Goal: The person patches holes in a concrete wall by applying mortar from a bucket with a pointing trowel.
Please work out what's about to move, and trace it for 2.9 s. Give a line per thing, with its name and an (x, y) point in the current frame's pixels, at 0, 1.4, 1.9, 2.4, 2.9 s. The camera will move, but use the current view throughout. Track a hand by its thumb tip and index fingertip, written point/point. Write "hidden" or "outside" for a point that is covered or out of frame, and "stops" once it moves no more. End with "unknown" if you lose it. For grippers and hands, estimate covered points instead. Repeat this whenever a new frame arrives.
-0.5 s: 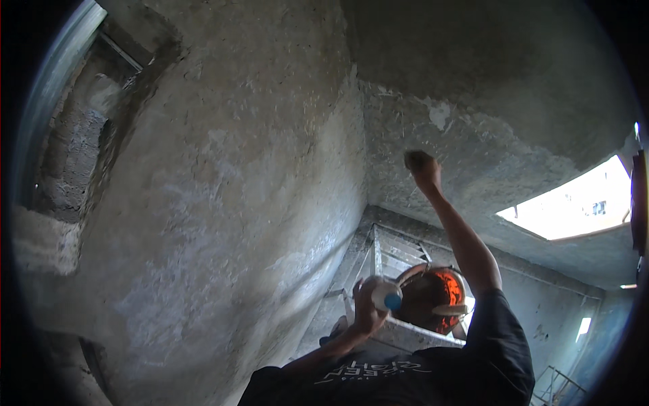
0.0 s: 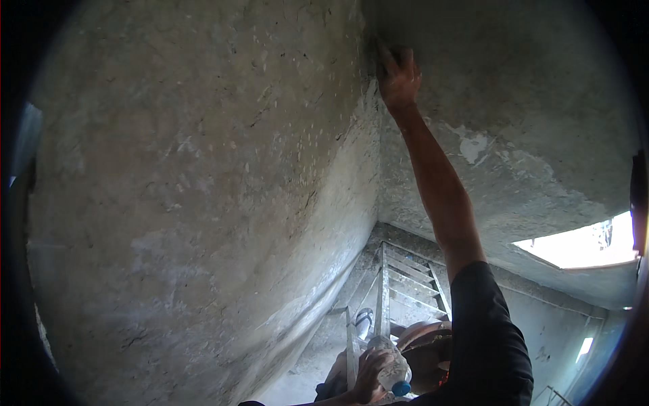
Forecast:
clear plastic water bottle with blue cap: (391, 367) (393, 365) (394, 364) (393, 363) (362, 307)
dark gray sponge: (396, 61) (394, 81) (395, 80) (395, 90) (392, 92)
left hand: (399, 377)/(390, 358) (382, 379)/(389, 379) (404, 377)/(393, 356) (401, 375)/(392, 355) (384, 310)/(357, 291)
right hand: (385, 63)/(379, 46) (398, 93)/(382, 73) (399, 93)/(383, 74) (396, 100)/(382, 83) (388, 96)/(381, 81)

